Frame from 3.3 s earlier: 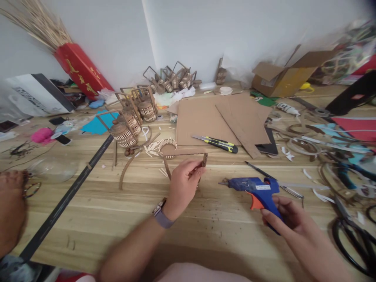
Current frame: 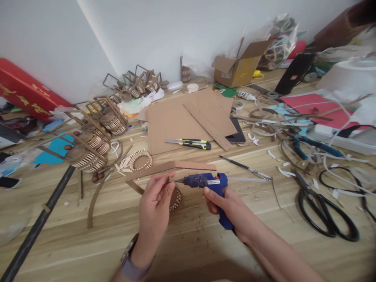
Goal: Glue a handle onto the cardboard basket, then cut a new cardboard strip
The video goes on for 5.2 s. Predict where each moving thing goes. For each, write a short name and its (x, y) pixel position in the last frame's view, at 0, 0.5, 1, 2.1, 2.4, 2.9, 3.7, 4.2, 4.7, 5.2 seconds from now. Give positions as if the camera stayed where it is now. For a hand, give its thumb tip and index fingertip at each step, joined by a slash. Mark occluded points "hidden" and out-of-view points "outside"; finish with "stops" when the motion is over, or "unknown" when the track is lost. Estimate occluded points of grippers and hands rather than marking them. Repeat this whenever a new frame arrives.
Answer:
blue hot glue gun: (216, 186) (225, 185) (229, 184) (218, 187) (218, 187) (217, 185) (219, 187) (225, 188) stops
right hand: (201, 185)/(213, 205) (222, 215)/(212, 189) (223, 198)/(215, 189) (209, 186)/(204, 200) (209, 185)/(205, 199) (208, 184)/(208, 198) (209, 186)/(214, 208) (212, 186)/(213, 207) (211, 187)/(209, 205) (210, 187)/(214, 206)

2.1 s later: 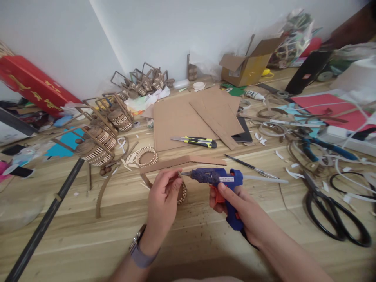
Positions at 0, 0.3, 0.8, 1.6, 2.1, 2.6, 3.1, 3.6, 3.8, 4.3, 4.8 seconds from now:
blue hot glue gun: (226, 183) (226, 182) (225, 181) (225, 183) (231, 185) (229, 184) (229, 185) (229, 188) (229, 189) (238, 195) (244, 200)
right hand: (216, 182)/(210, 196) (216, 181)/(211, 195) (215, 180)/(214, 194) (216, 182)/(219, 204) (219, 183)/(218, 203) (217, 184)/(215, 202) (216, 183)/(220, 203) (216, 186)/(223, 207) (216, 187)/(223, 208) (225, 192)/(223, 212) (252, 243)/(233, 214)

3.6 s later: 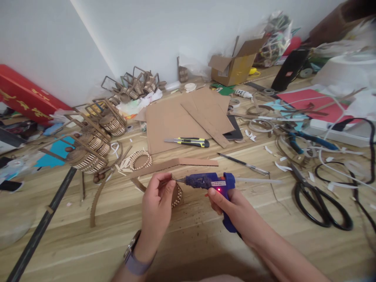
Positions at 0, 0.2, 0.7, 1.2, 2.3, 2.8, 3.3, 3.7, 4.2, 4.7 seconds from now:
blue hot glue gun: (219, 186) (219, 187) (229, 192) (234, 198) (211, 225) stops
woven cardboard basket with handle: (176, 194) (177, 194) (176, 195) (176, 194) (173, 194) (172, 193) (169, 190) stops
left hand: (172, 179)/(171, 177) (172, 178)/(171, 176) (172, 178)/(170, 176) (173, 178)/(172, 176) (174, 177)/(176, 174) (175, 177)/(177, 175) stops
right hand: (207, 184)/(216, 205) (207, 186)/(216, 206) (215, 190)/(217, 209) (244, 238)/(226, 211) (188, 177)/(182, 175) (181, 179)/(177, 176) (179, 179)/(175, 176) stops

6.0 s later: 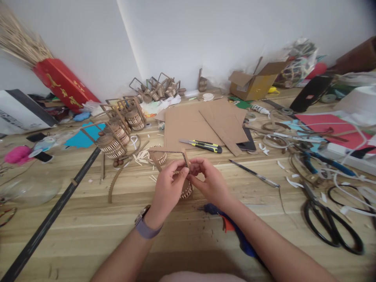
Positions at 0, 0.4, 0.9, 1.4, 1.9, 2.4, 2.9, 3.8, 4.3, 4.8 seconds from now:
woven cardboard basket with handle: (184, 188) (185, 186) (184, 180) (184, 181) (183, 177) (181, 179) stops
left hand: (188, 167)/(192, 164) (192, 168)/(194, 161) (193, 167)/(197, 163) (191, 172)/(197, 163) (197, 166)/(199, 162) (202, 167)/(204, 162) (196, 174)/(202, 166) (198, 174)/(202, 171) (201, 167)/(205, 164) (201, 169)/(204, 164)
right hand: (188, 174)/(189, 164) (192, 174)/(192, 165) (192, 174)/(193, 166) (193, 172)/(194, 165) (194, 171)/(199, 165) (200, 171)/(201, 166) (198, 172)/(202, 168) stops

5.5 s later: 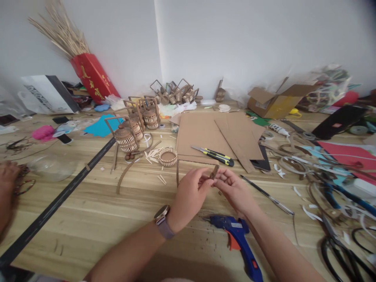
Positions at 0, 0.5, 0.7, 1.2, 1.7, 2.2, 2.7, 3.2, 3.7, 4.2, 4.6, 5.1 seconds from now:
woven cardboard basket with handle: (192, 186) (189, 191) (189, 192) (189, 192) (190, 197) (191, 192) (191, 191) (191, 192) (191, 195) (190, 197) (188, 195) (181, 176)
round woven cardboard tray tier: (168, 157) (168, 157) (168, 156) (161, 198) (189, 193) (189, 186) (190, 184) (191, 186) (190, 189) (189, 192) (188, 189) (181, 169)
left hand: (209, 180)/(212, 169) (164, 170)/(167, 168) (164, 161)/(168, 162) (148, 201)/(156, 205) (170, 208)/(185, 208) (172, 200)/(187, 199) (174, 195)/(188, 196) (197, 177)/(206, 160) (204, 168)/(212, 169) (202, 166)/(208, 167) (199, 159)/(205, 159) (189, 137)/(195, 137)
right hand: (212, 178)/(212, 174) (209, 184)/(211, 180) (209, 185)/(212, 182) (208, 183)/(211, 181) (207, 183)/(211, 181) (206, 185)/(210, 183) (206, 186)/(210, 184) (206, 187)/(210, 184) (206, 188)/(209, 183) (207, 184)/(210, 184) (211, 182)/(214, 182) (231, 185)/(230, 191)

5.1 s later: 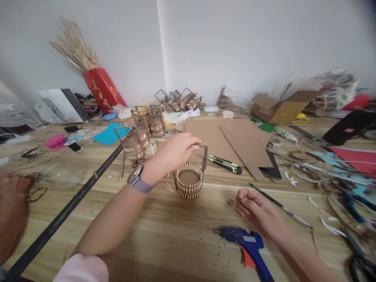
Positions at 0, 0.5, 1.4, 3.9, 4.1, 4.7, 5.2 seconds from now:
blue hot glue gun: (248, 242) (248, 242) (248, 242) hidden (282, 231) (307, 200) (309, 202)
woven cardboard basket with handle: (189, 185) (173, 152) (160, 168) (160, 178) stops
round woven cardboard tray tier: (189, 178) (172, 145) (159, 162) (159, 171) stops
left hand: (196, 145)/(202, 145) (175, 118)/(179, 118) (158, 133)/(163, 132) (168, 159)/(167, 153) (170, 171)/(166, 162) (205, 240)/(207, 234) (204, 240)/(205, 234)
right hand: (241, 196)/(240, 201) (258, 202)/(251, 208) (207, 205)/(206, 208) unknown

